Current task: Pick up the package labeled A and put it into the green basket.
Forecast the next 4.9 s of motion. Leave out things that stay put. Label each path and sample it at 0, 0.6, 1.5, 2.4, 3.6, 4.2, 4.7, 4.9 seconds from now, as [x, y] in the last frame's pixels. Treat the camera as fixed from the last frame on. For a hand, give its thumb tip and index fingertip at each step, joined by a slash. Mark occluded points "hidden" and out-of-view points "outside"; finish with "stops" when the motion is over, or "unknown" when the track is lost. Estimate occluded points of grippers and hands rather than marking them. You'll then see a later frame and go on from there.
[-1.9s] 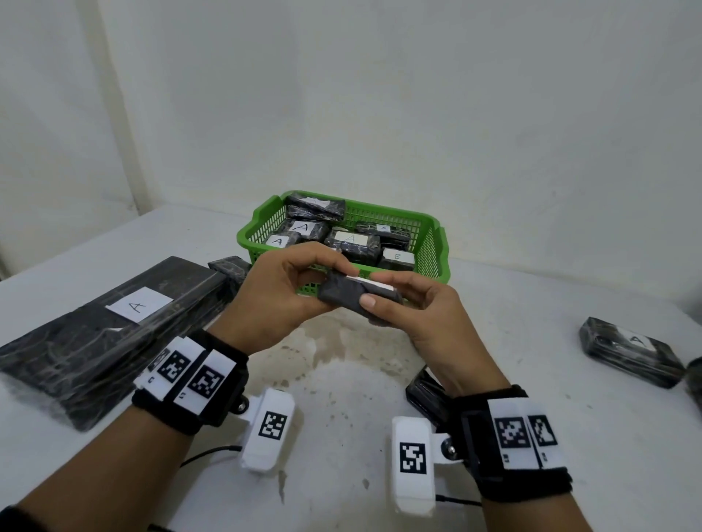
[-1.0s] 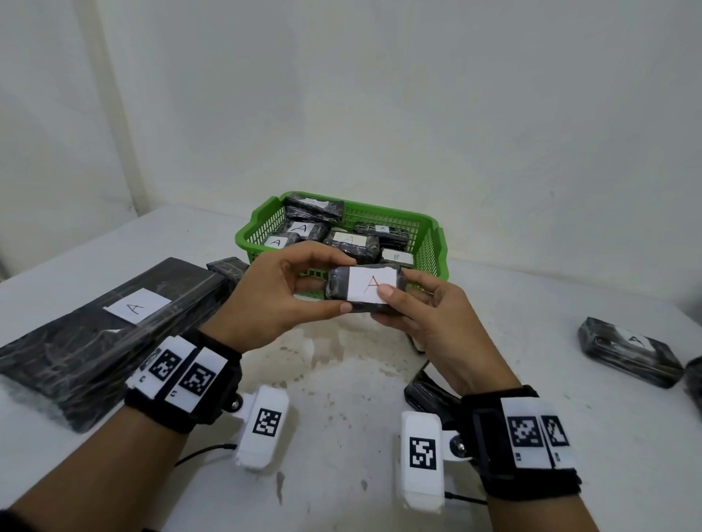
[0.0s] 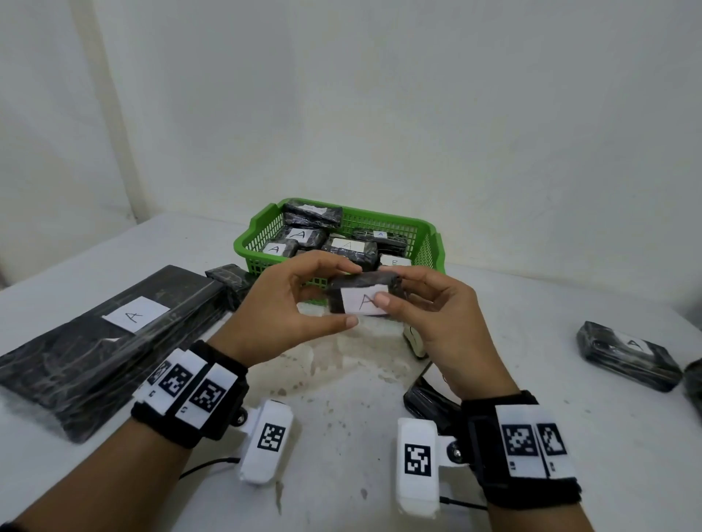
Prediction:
left hand: [354, 318]/[354, 273] [360, 316]/[359, 277] [360, 313]/[355, 279] [348, 285]/[353, 252] [354, 309]/[357, 278] [354, 308]/[355, 277] [345, 284]/[349, 262] [346, 294]/[347, 264]
right hand: [382, 298]/[386, 271] [371, 293]/[366, 283] [374, 290]/[360, 277] [363, 319]/[388, 256] [365, 305]/[360, 284] [354, 304]/[362, 281] [375, 301]/[374, 287] [382, 284]/[374, 281]

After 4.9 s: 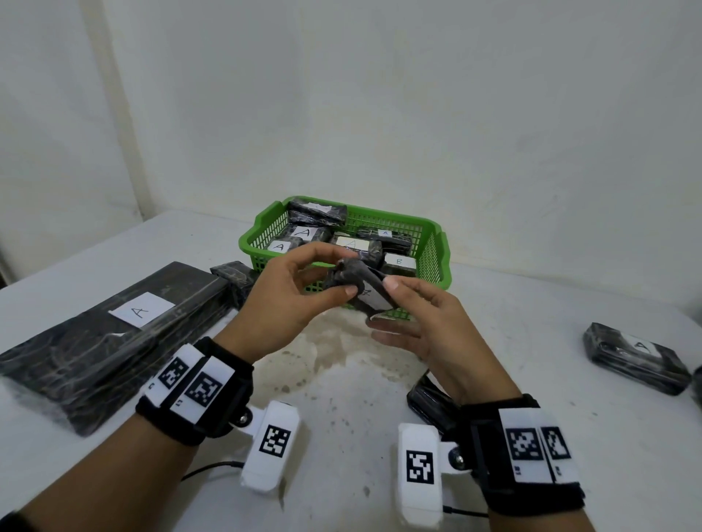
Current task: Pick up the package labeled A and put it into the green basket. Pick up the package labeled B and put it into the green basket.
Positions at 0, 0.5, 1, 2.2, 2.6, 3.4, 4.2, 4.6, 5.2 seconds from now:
small black package labeled A: [363, 287] [370, 297] [376, 302] [370, 268] stops
square black package labeled B: [432, 401] [432, 401] [432, 401] [432, 401] [432, 401] [432, 401] [455, 392] [475, 408] [449, 342]
left hand: [350, 292]/[351, 262] [366, 329]/[373, 272] [358, 308]/[368, 275] [343, 253]/[324, 278] [345, 253]/[318, 276] [343, 250]/[312, 279] [435, 322]/[421, 308] [471, 429]/[445, 374] [438, 350]/[426, 320]
right hand: [387, 283]/[378, 280] [388, 296]/[389, 266] [391, 288]/[388, 273] [381, 266]/[395, 273] [373, 266]/[386, 277] [375, 256]/[386, 269] [475, 382]/[436, 345] [503, 421]/[447, 356] [454, 337]/[449, 312]

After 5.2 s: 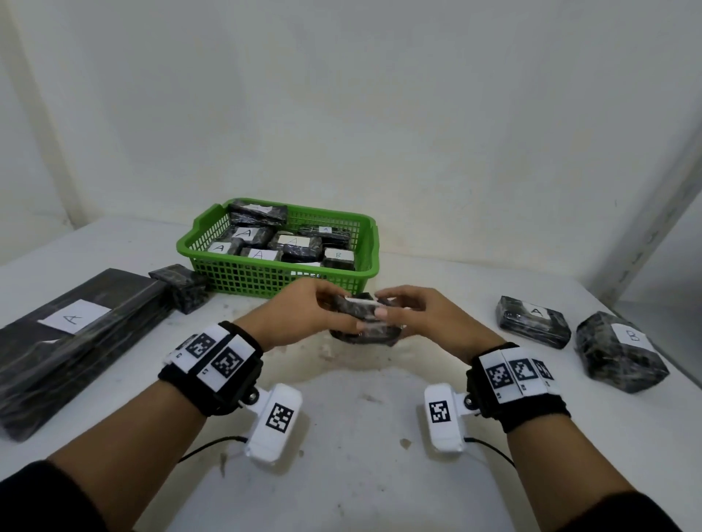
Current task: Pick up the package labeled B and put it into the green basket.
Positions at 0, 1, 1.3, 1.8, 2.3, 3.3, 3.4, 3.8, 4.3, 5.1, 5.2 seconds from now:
square black package labeled B: [365, 319] [317, 287] [311, 289] [308, 292] [315, 299] [316, 294] [314, 298] [311, 294] [319, 301] [318, 293] [316, 293]
left hand: [360, 328]/[353, 303] [307, 289]/[311, 281] [298, 283]/[305, 277] [298, 288]/[303, 279] [303, 295]/[307, 278] [313, 295]/[307, 265] [309, 297]/[306, 273] [302, 291]/[303, 268] [304, 294]/[308, 278] [312, 287]/[313, 276] [308, 290]/[309, 281]
right hand: [373, 316]/[374, 296] [319, 286]/[331, 273] [329, 296]/[329, 279] [327, 296]/[332, 274] [326, 298]/[335, 272] [328, 295]/[330, 280] [323, 297]/[328, 282] [318, 304]/[326, 287] [322, 295]/[325, 282] [331, 290]/[327, 283] [326, 291]/[323, 283]

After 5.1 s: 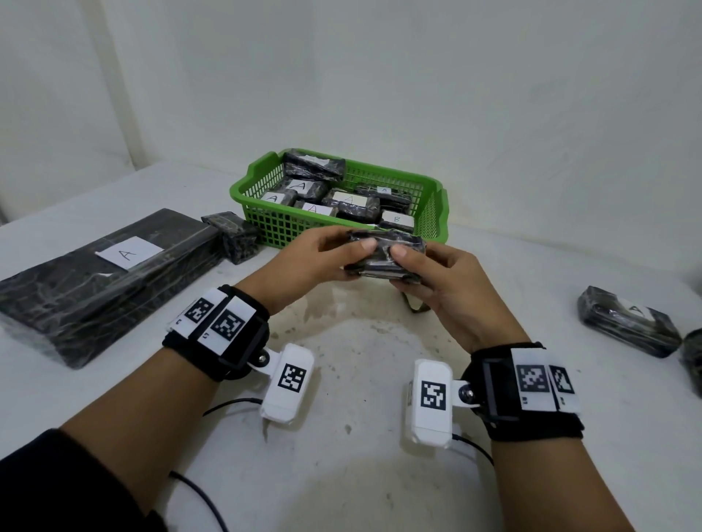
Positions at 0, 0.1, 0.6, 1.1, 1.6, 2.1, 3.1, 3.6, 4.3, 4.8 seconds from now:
square black package labeled B: [384, 255] [382, 255] [380, 247] [386, 252] [378, 255] [384, 238] [375, 249] [378, 248] [388, 246] [382, 246]
left hand: [376, 247]/[375, 236] [371, 250]/[371, 241] [370, 243]/[369, 229] [383, 273]/[377, 220] [366, 247]/[369, 228] [362, 260]/[359, 217] [366, 252]/[371, 231] [375, 257]/[369, 206] [385, 250]/[388, 243] [366, 235]/[376, 240]
right hand: [400, 252]/[391, 246] [395, 253]/[388, 244] [391, 253]/[397, 234] [397, 255]/[393, 250] [387, 261]/[392, 246] [408, 231]/[385, 237] [376, 259]/[397, 221] [394, 256]/[401, 235] [392, 245]/[400, 233] [398, 248]/[392, 233]

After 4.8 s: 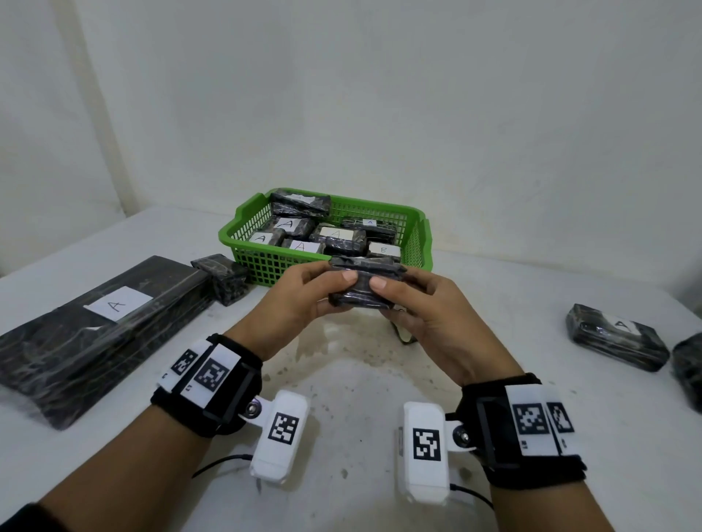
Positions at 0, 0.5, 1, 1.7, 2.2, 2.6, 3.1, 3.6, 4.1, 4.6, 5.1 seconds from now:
square black package labeled B: [366, 282] [365, 285] [366, 274] [425, 250] [385, 245] [383, 249] [381, 255] [382, 255] [383, 241] [335, 225] [290, 207]
left hand: [350, 274]/[361, 275] [352, 274]/[360, 281] [345, 272]/[350, 273] [355, 258]/[349, 246] [351, 258]/[340, 262] [351, 259]/[338, 263] [350, 258]/[339, 262] [351, 257]/[339, 261] [350, 258]/[339, 262] [267, 205]/[261, 191] [251, 211]/[248, 225]
right hand: [381, 285]/[376, 268] [376, 282]/[368, 274] [394, 276]/[389, 277] [433, 250]/[451, 232] [391, 239]/[404, 240] [402, 240]/[407, 237] [398, 241]/[403, 244] [392, 246]/[402, 239] [412, 228]/[412, 226] [346, 217]/[354, 225] [307, 207]/[308, 208]

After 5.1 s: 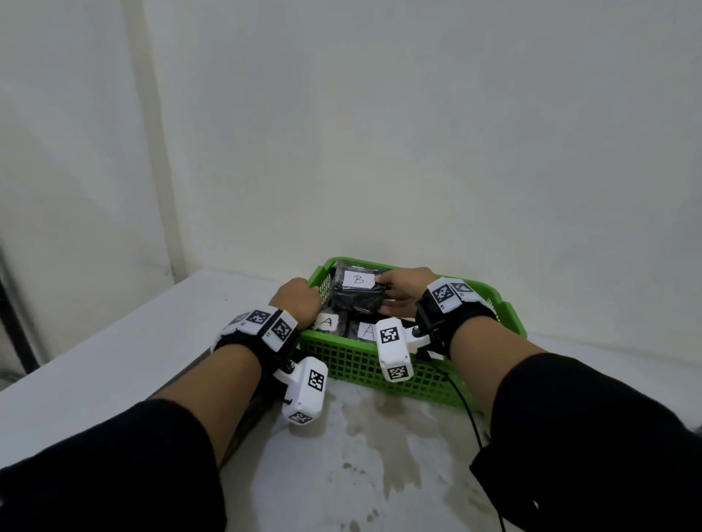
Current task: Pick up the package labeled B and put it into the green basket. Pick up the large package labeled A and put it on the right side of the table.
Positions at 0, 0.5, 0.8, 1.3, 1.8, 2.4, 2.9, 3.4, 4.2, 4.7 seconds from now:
large black package labeled A: [192, 378] [192, 378] [192, 378] [192, 378] [192, 378] [192, 378] [209, 403] [239, 367] [448, 332] [449, 323]
left hand: [314, 288]/[308, 301] [308, 278]/[310, 299] [305, 279]/[308, 302] [324, 282]/[309, 282] [475, 367]/[473, 334] [281, 413]/[236, 341] [175, 516]/[107, 460] [122, 501]/[122, 399] [469, 373]/[440, 325] [493, 383]/[448, 329]
right hand: [375, 286]/[377, 288] [349, 288]/[363, 289] [362, 282]/[372, 289] [454, 298]/[468, 280] [523, 393]/[533, 345] [336, 455]/[337, 346] [212, 459]/[231, 359] [241, 421]/[270, 297] [576, 381]/[560, 341] [563, 403]/[567, 352]

